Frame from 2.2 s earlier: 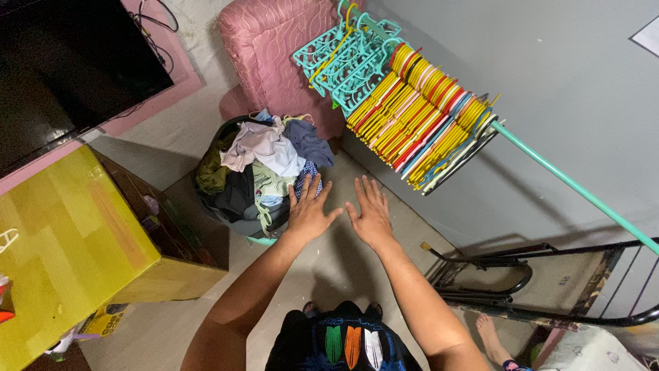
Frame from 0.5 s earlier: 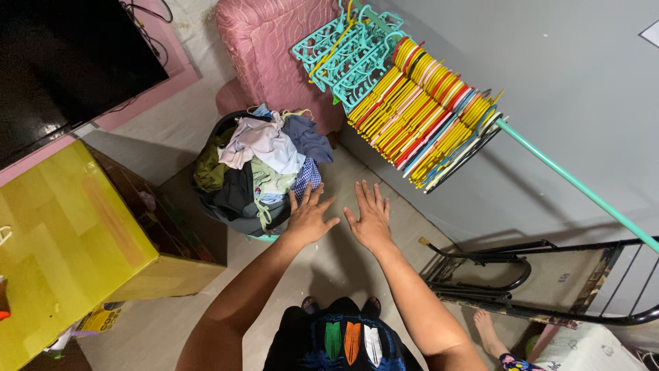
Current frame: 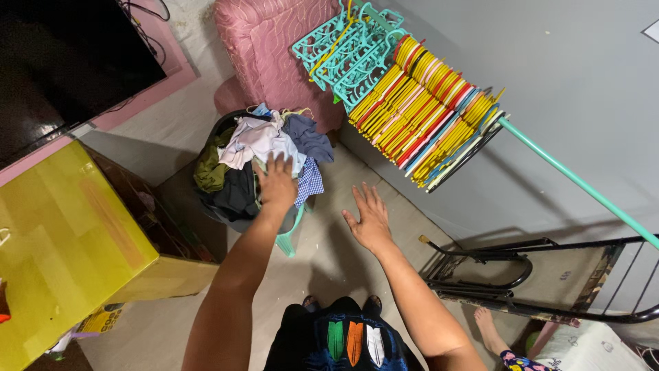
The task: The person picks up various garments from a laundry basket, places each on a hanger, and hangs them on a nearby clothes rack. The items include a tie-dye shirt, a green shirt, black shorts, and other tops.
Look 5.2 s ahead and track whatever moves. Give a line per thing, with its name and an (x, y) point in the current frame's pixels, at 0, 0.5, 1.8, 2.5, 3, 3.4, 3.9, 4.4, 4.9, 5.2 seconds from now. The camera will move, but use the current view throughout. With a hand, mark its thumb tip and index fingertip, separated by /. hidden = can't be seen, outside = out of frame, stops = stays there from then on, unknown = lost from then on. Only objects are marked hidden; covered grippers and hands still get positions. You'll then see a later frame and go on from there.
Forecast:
tie-dye shirt: (259, 140) (258, 134) (334, 164) (357, 211) (381, 217) (402, 217) (383, 215) (394, 223) (359, 212) (380, 223)
left hand: (295, 181)/(289, 157) (262, 142)/(258, 143) (323, 179)/(308, 148) (329, 176)/(341, 179) (409, 255)/(415, 244) (383, 236)/(381, 207) (392, 246)/(403, 230) (395, 252)/(398, 228) (320, 173)/(318, 176) (337, 197)/(332, 192)
right hand: (344, 213)/(354, 187) (342, 213)/(350, 188) (329, 133)/(325, 129) (386, 230)/(392, 241) (360, 207)/(350, 201) (393, 204)/(380, 192) (373, 207)/(358, 200) (377, 208)/(362, 203) (386, 223)/(378, 226) (401, 204)/(390, 195)

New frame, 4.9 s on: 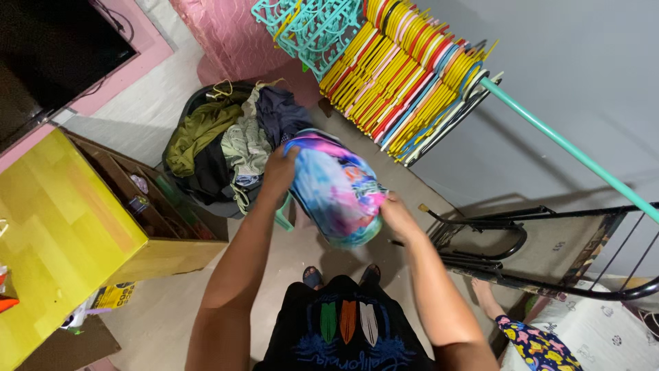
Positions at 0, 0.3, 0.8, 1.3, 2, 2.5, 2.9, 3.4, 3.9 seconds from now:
tie-dye shirt: (335, 188) (354, 198) (378, 191) (347, 199) (350, 191) (356, 192) (330, 183) (358, 205) (374, 192)
left hand: (296, 149)/(297, 152) (316, 173)/(313, 168) (369, 189)/(367, 188) (352, 167)/(348, 166) (334, 192)/(334, 191) (329, 176)/(338, 161) (309, 142)/(314, 132) (346, 202)/(352, 195) (342, 187)/(341, 171)
right hand: (369, 197)/(362, 200) (378, 176)/(367, 167) (383, 176)/(378, 165) (359, 181)/(357, 180) (358, 182)/(340, 170) (398, 176)/(390, 164) (367, 223)/(367, 215) (370, 172)/(355, 171) (423, 162)/(392, 156)

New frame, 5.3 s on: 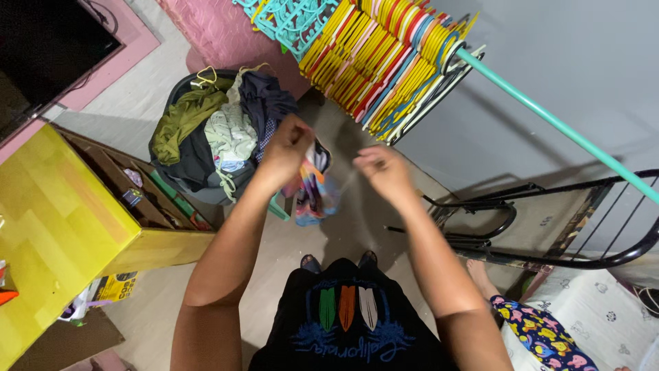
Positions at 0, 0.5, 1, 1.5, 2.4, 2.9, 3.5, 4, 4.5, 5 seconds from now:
tie-dye shirt: (314, 185) (323, 188) (330, 200) (322, 196) (324, 189) (335, 192) (325, 199) (325, 197) (333, 185) (339, 183)
black plastic hanger: (432, 103) (432, 103) (433, 104) (444, 106) (444, 221) (362, 181) (371, 149) (335, 157) (346, 153) (364, 150)
left hand: (312, 134)/(308, 132) (301, 161)/(299, 153) (326, 158)/(321, 158) (323, 156)/(317, 157) (327, 146)/(325, 150) (340, 171)/(344, 161) (346, 151)/(339, 141) (304, 158)/(296, 152) (318, 156)/(312, 150) (303, 150)/(300, 149)
right hand: (357, 165)/(360, 156) (365, 173)/(362, 172) (431, 104)/(436, 100) (442, 109)/(442, 112) (442, 214)/(432, 205) (367, 184)/(358, 175) (355, 180)/(360, 165) (390, 167)/(391, 158) (376, 166)/(378, 144) (380, 149)/(385, 146)

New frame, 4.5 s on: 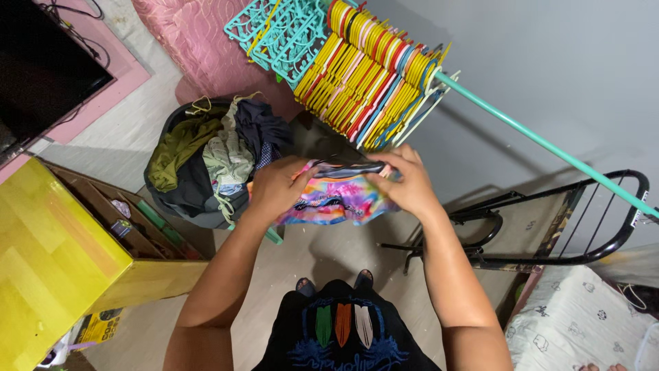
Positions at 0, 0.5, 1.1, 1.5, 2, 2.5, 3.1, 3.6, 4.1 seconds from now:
tie-dye shirt: (332, 199) (337, 197) (371, 213) (401, 227) (462, 226) (490, 247) (502, 235) stops
black plastic hanger: (345, 168) (361, 165) (381, 178) (425, 204) (516, 203) (560, 235) (568, 232) stops
left hand: (318, 171)/(311, 167) (302, 167)/(299, 165) (333, 184)/(332, 175) (376, 197)/(381, 174) (418, 211)/(426, 184) (453, 211)/(462, 184) (481, 211)/(492, 181) (357, 170)/(351, 136) (233, 159)/(224, 144)
right hand: (372, 180)/(373, 159) (375, 164)/(380, 161) (396, 184)/(398, 187) (434, 213)/(428, 208) (515, 229)/(523, 201) (558, 249)/(579, 233) (524, 248)/(571, 230) (422, 183)/(435, 149) (312, 181)/(307, 154)

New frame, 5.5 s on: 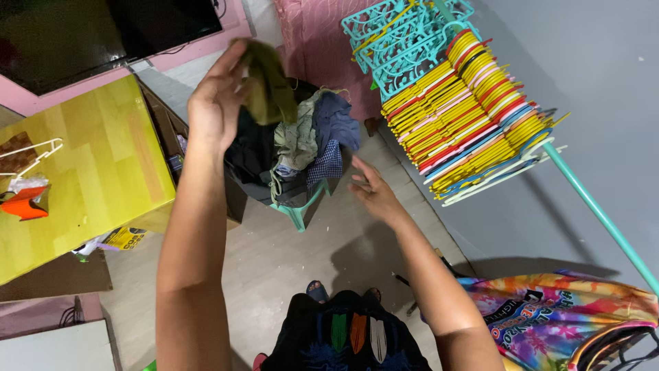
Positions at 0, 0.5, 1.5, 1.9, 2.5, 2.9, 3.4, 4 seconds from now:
olive green shirt: (268, 85) (374, 156) (379, 196) (374, 201) (384, 225) (384, 232) (377, 205) (398, 222)
left hand: (226, 78)/(240, 46) (355, 150)/(336, 103) (355, 140)/(376, 136) (368, 143)/(388, 158) (387, 189)/(389, 188) (374, 177)/(373, 182) (319, 156)/(330, 155) (366, 219)/(350, 211)
right hand: (350, 188)/(353, 156) (387, 142)/(379, 129) (400, 202)/(417, 196) (378, 214)/(372, 205) (395, 192)/(376, 195) (391, 199)/(388, 191) (436, 186)/(414, 179) (444, 192)/(423, 188)

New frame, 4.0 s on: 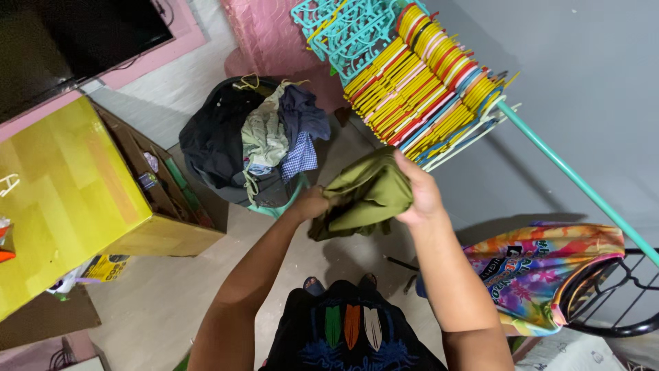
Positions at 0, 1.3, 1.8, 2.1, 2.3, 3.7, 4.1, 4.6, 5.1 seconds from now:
olive green shirt: (364, 194) (351, 193) (357, 192) (349, 188) (347, 169) (373, 196) (368, 199) (341, 192) (361, 199)
left hand: (341, 201)/(326, 196) (337, 189)/(330, 175) (342, 194)/(337, 178) (346, 161)/(350, 160) (346, 145)/(356, 147) (318, 216)/(307, 200) (354, 184)/(363, 189) (291, 159)/(277, 141) (345, 166)/(347, 153)
right hand: (400, 155)/(381, 155) (369, 169)/(370, 147) (388, 157)/(378, 153) (365, 187)/(373, 155) (376, 181)/(387, 187) (405, 169)/(377, 160) (393, 185)/(359, 174) (385, 177)/(377, 181) (366, 178)/(362, 172)

